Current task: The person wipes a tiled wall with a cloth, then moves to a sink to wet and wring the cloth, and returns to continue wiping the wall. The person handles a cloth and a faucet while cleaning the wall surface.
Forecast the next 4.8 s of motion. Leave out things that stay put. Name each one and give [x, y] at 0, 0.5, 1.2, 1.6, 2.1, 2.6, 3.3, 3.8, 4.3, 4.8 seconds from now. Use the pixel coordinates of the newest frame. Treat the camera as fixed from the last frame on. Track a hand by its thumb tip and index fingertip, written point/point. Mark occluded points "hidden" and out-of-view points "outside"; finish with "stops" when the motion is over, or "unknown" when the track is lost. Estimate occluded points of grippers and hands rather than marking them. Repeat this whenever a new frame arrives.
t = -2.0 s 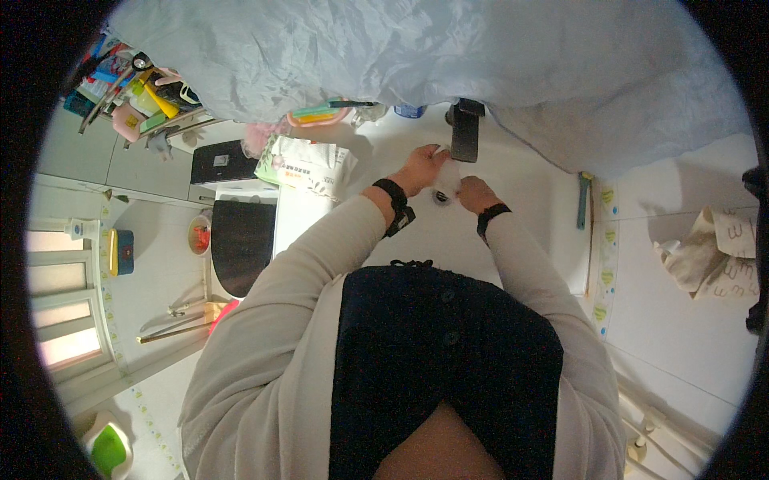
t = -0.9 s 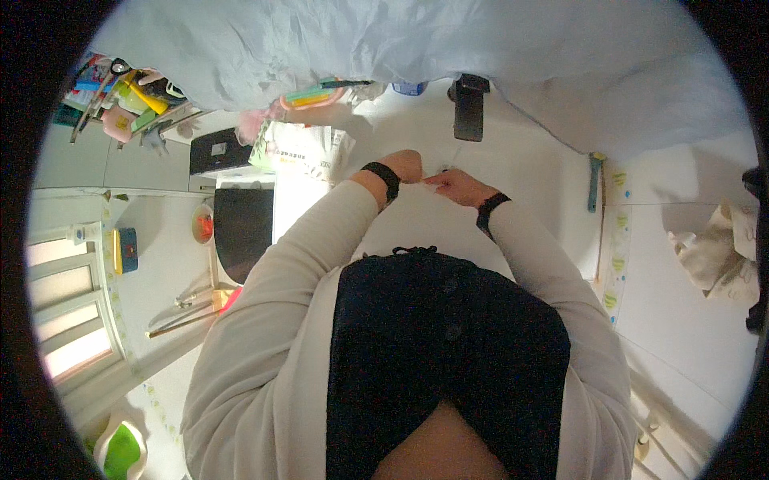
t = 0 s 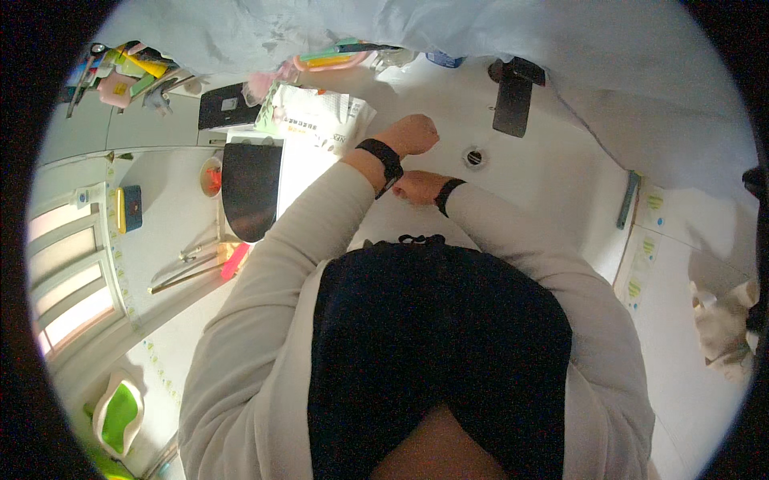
small white cloth: [396, 190] [479, 194] [514, 185] [478, 149] [482, 136] [492, 139] [473, 152] [493, 137] [497, 134] [493, 127]
black faucet lever: [527, 72] [527, 72] [527, 72] [527, 72] [527, 72] [527, 72] [526, 72] [515, 86] [529, 83] [533, 71]
left hand: [433, 140]/[425, 139] [429, 141]/[419, 142] [433, 142]/[424, 142] [428, 137]/[422, 138] [470, 134]/[470, 118] [483, 144]/[493, 105] [489, 102]/[526, 73] [476, 110]/[514, 94] [512, 97]/[529, 84] [515, 80]/[528, 71]
right hand: [406, 196]/[410, 196] [480, 205]/[482, 200] [517, 184]/[521, 184] [481, 150]/[487, 147] [501, 121]/[490, 120] [494, 123]/[485, 120] [475, 164]/[476, 155] [496, 127]/[488, 123] [504, 122]/[492, 117] [487, 120]/[482, 122]

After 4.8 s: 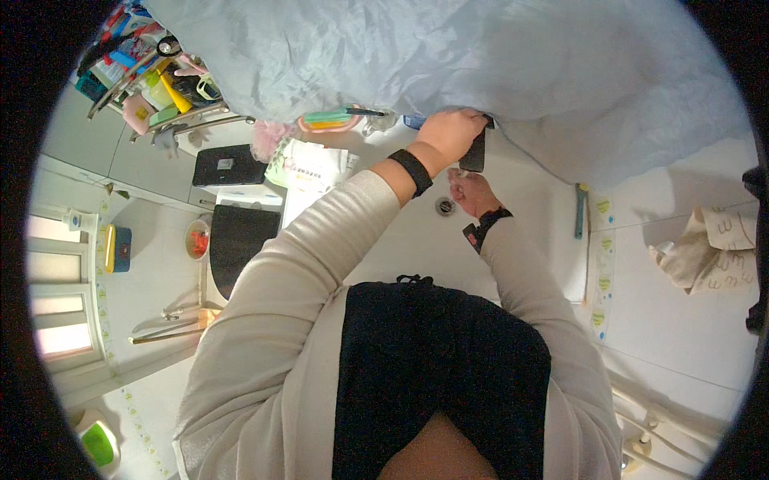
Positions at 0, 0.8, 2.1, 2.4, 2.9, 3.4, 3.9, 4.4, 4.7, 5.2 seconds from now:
small white cloth: [458, 178] [460, 182] [498, 215] [555, 263] [587, 319] [597, 322] [603, 324] [594, 321] [595, 317] [586, 323]
black faucet lever: [484, 121] [486, 121] [476, 135] stops
left hand: [472, 130]/[481, 123] [470, 130]/[482, 123] [506, 203]/[515, 184] [554, 262]/[554, 255] [593, 314]/[588, 310] [620, 303]/[617, 303] [608, 302]/[607, 301] [608, 281]/[613, 276] [600, 303]/[612, 297] [585, 304]/[589, 293]
right hand: [453, 172]/[448, 175] [461, 167]/[456, 170] [492, 223]/[498, 213] [551, 265]/[556, 263] [589, 321]/[592, 321] [589, 334]/[588, 331] [607, 342]/[606, 339] [600, 351]/[604, 348] [586, 343]/[603, 331] [592, 347]/[593, 350]

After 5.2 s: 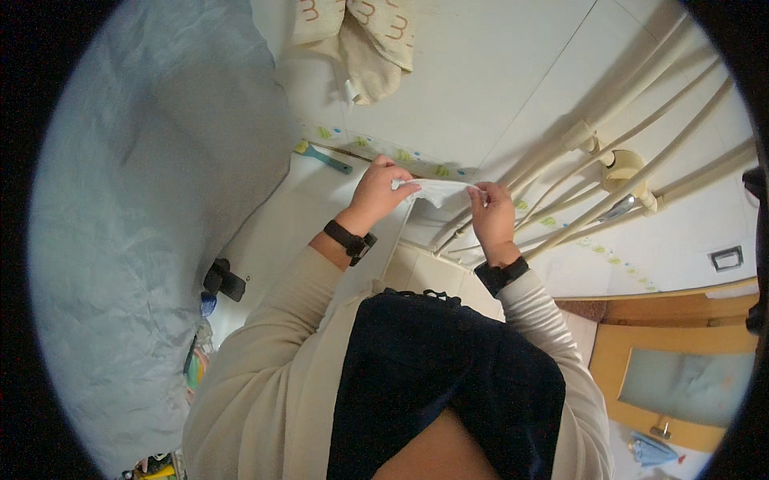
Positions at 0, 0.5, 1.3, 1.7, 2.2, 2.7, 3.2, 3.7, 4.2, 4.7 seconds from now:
small white cloth: [440, 191] [437, 162] [391, 140] [420, 161] [342, 128] [437, 142] [440, 135] [368, 106] [447, 144] [409, 143]
beige patterned hand towel: [361, 42] [361, 42] [361, 42] [361, 42] [361, 42] [361, 42] [347, 41] [323, 61] [301, 59] [320, 64]
left hand: [417, 187]/[407, 178] [414, 153]/[418, 172] [372, 142]/[384, 146] [401, 160]/[411, 168] [341, 136]/[350, 139] [384, 154]/[389, 150] [410, 88]/[427, 61] [334, 55]/[314, 23] [352, 48]/[325, 18] [326, 44]/[321, 25]
right hand: [470, 189]/[477, 187] [457, 172]/[464, 173] [393, 176]/[389, 146] [424, 193]/[422, 162] [370, 158]/[357, 133] [419, 172]/[431, 140] [407, 166]/[415, 135] [360, 146]/[370, 105] [429, 178]/[435, 141] [407, 176]/[405, 141]

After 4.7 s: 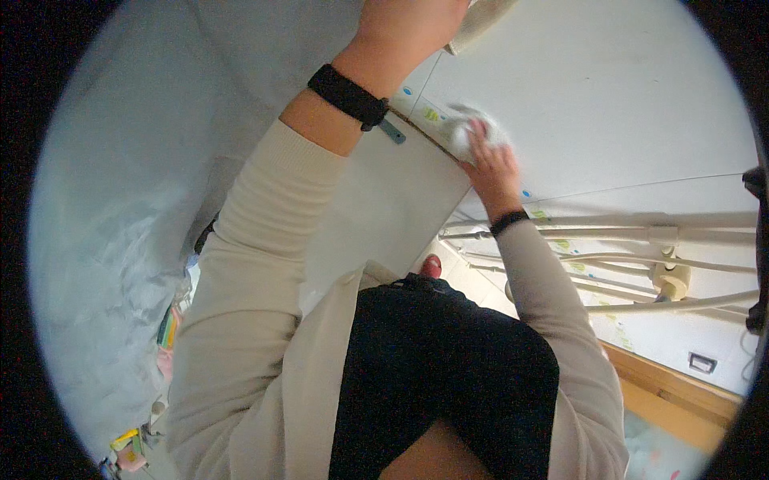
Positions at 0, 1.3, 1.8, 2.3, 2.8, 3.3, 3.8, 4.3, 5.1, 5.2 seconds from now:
small white cloth: [476, 132] [499, 140] [540, 141] [452, 22] [492, 97] [504, 179] [539, 185] [568, 183] [485, 174] [463, 174]
beige patterned hand towel: [481, 22] [478, 26] outside outside outside [631, 10] outside [468, 225] [412, 247] [411, 252]
left hand: outside [475, 3]/outside [481, 2]/outside outside [446, 69]/[470, 38] unknown
right hand: [460, 166]/[473, 129] [496, 164]/[490, 135] [510, 164]/[527, 136] [422, 68]/[447, 27] [501, 122]/[501, 98] [521, 164]/[515, 166] [567, 172]/[557, 175] [600, 182]/[581, 175] [477, 196]/[481, 177] [439, 209]/[445, 182]

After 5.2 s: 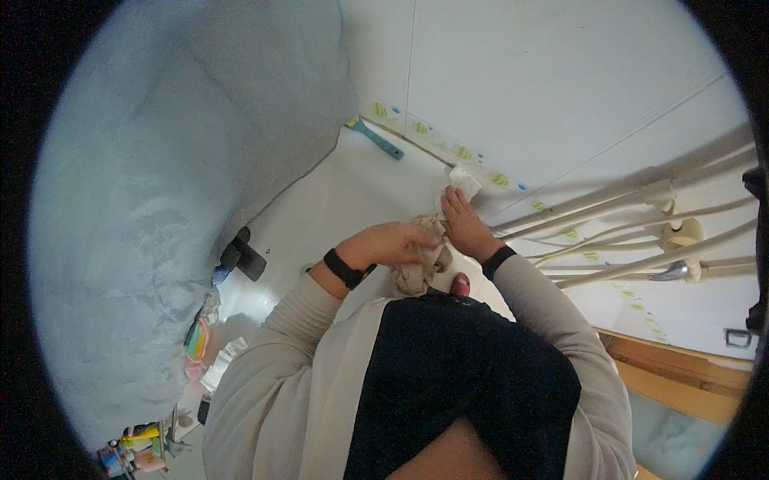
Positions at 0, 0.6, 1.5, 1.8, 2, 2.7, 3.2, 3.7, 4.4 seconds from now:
small white cloth: [464, 182] [419, 160] [439, 168] [449, 156] [424, 158] [408, 140] [425, 154] [466, 159] [439, 140]
beige patterned hand towel: [421, 260] [416, 245] stops
teal brush with yellow head: [376, 138] [363, 141] [357, 146] stops
left hand: [420, 256]/[433, 242] [374, 171]/[383, 160] [371, 183]/[368, 163] [410, 176]/[403, 159] [418, 163]/[417, 155] [416, 155]/[414, 158] [424, 153]/[422, 154] [456, 162]/[453, 157] [426, 138]/[420, 131]
right hand: [446, 219]/[448, 193] [411, 197]/[407, 165] [437, 194]/[432, 182] [454, 155]/[449, 161] [434, 161]/[426, 161] [532, 182]/[528, 179] [548, 190]/[544, 188] [499, 211]/[500, 200] [476, 229]/[482, 226]

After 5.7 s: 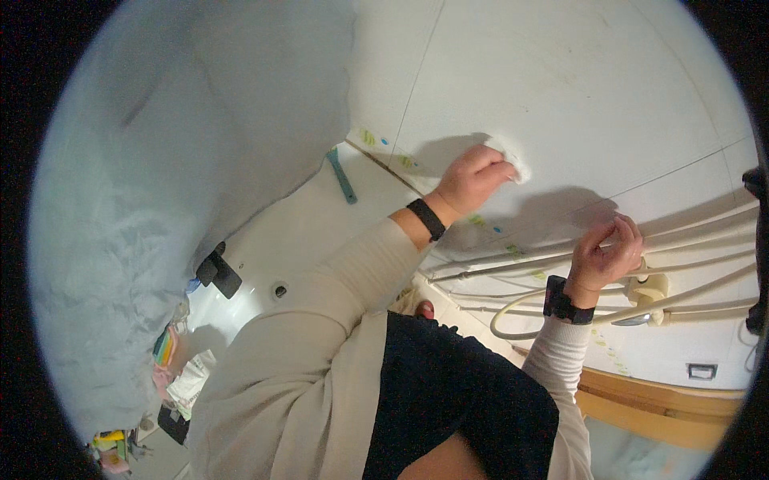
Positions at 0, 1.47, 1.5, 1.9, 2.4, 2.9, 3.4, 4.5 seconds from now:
small white cloth: [509, 157] [419, 134] [395, 126] [486, 204] [397, 158] [424, 156] [451, 187] [446, 170]
left hand: [496, 167]/[497, 166] [426, 140]/[426, 140] [418, 135]/[415, 135] [482, 205]/[476, 201] [393, 162]/[401, 166] [433, 170]/[429, 166] [448, 193]/[447, 188] [447, 177]/[449, 173]
right hand: [611, 222]/[616, 216] [596, 218]/[600, 209] [595, 221]/[599, 212] [582, 221]/[587, 211] [587, 238]/[591, 230] [585, 232]/[588, 226] [583, 240]/[587, 233] [579, 260]/[586, 252]

